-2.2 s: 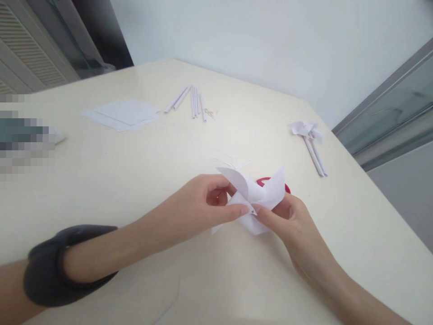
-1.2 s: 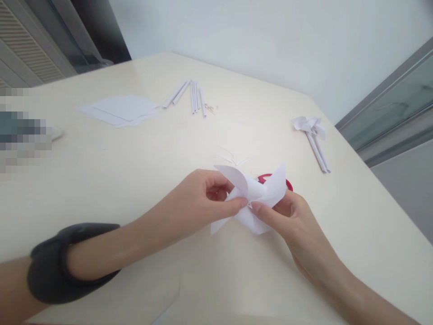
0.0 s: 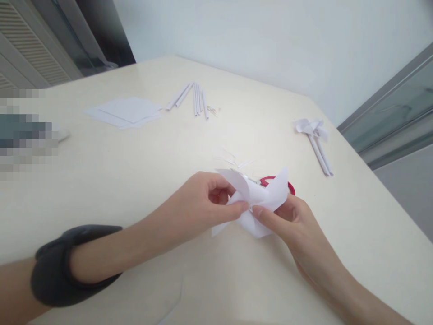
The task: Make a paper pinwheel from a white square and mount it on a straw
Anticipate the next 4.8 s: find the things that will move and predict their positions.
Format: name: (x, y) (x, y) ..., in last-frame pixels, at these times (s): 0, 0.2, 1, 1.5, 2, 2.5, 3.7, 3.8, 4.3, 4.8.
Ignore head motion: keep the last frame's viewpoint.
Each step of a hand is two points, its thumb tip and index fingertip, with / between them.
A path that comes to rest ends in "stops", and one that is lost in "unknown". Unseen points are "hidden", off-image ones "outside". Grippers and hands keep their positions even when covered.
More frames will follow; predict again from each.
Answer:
white paper pinwheel head: (252, 203) (251, 203) (242, 187) (222, 164) (222, 161) (226, 154) (234, 212) (233, 215) (231, 217) (230, 218)
left hand: (249, 204)/(259, 200) (249, 202)/(258, 198) (240, 189)/(246, 188) (223, 162)/(231, 165) (218, 153)/(227, 159) (220, 147)/(232, 149) (230, 211)/(247, 214) (229, 213)/(246, 216) (227, 216)/(234, 219) (228, 218)/(230, 220)
right hand: (254, 208)/(244, 187) (253, 206)/(243, 186) (251, 201)/(249, 193) (280, 153)/(275, 159) unknown

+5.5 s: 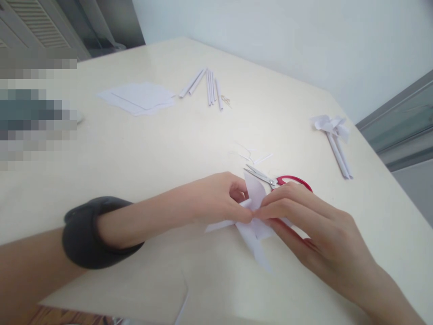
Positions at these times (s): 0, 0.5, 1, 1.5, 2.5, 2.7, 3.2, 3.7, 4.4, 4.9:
white paper pinwheel head: (253, 221) (254, 220) (255, 220) (255, 219) (249, 216) (248, 215) (253, 217) (257, 208) (263, 196) (273, 183)
small metal pin: hidden hidden (258, 216) (258, 214) (249, 218) (247, 216) (255, 215) (257, 209) (265, 197) (273, 186)
left hand: (247, 216)/(261, 222) (248, 217)/(258, 218) (248, 216)/(252, 222) (249, 218)/(252, 223) (245, 216)/(244, 222) (243, 216)/(244, 222) (245, 216)/(247, 222) (251, 208)/(271, 211) (260, 197)/(276, 198) (269, 185)/(280, 185)
right hand: (273, 219)/(262, 226) (272, 219)/(261, 222) (272, 215)/(266, 223) (273, 211)/(268, 220) (269, 217)/(260, 226) (262, 215)/(265, 234) (266, 214)/(262, 219) (269, 210)/(270, 211) (277, 196)/(277, 206) (291, 186)/(287, 191)

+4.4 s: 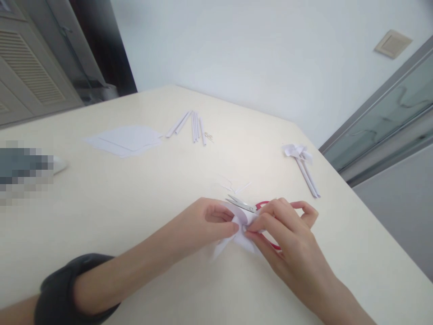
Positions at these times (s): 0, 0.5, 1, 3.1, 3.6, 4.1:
white paper pinwheel head: (242, 228) (249, 216) (261, 201) hidden (274, 200) (276, 195)
small metal pin: (244, 228) (250, 217) hidden hidden hidden hidden
left hand: (239, 230)/(253, 230) (245, 219)/(255, 217) (241, 203)/(245, 202) unknown
right hand: (255, 227)/(255, 236) (264, 216)/(262, 221) (275, 205)/(270, 210) unknown

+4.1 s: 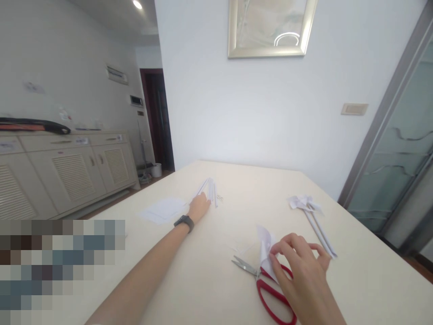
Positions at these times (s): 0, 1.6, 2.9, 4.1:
white paper pinwheel head: (266, 253) (246, 318) (259, 270) (250, 271)
white paper straw: hidden (244, 284) (209, 311) outside
small metal pin: hidden hidden (258, 270) (237, 276)
right hand: (277, 256)/(274, 259) (247, 310)/(241, 314) (262, 269)/(267, 283) (251, 266)/(255, 282)

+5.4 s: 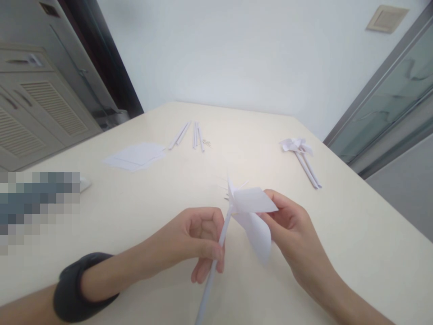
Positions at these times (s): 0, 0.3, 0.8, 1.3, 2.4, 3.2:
white paper pinwheel head: (249, 212) (248, 215) (248, 214) (246, 214) (222, 194) (213, 183)
white paper straw: (214, 262) (214, 262) (216, 262) (213, 261) (204, 265) (217, 261)
small metal pin: hidden (234, 214) (234, 213) (234, 212) (223, 195) (213, 182)
left hand: (230, 253)/(221, 245) (229, 249)/(218, 244) (230, 248)/(217, 247) (230, 243)/(220, 246) (221, 222)/(225, 226) (219, 206)/(224, 216)
right hand: (251, 208)/(253, 216) (250, 210)/(249, 215) (250, 212)/(251, 216) (248, 210)/(247, 214) (252, 205)/(253, 213) (212, 287)/(206, 287)

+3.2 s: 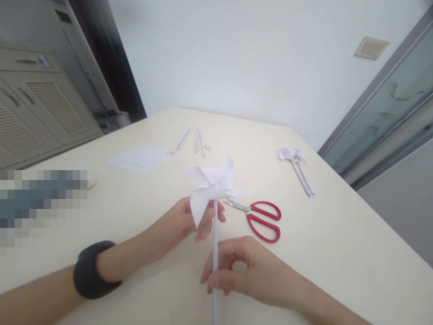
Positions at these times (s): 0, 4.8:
white paper pinwheel head: (214, 186) (284, 138)
white paper straw: (216, 257) (258, 206)
right hand: (211, 280)/(205, 282) (258, 193)/(248, 193)

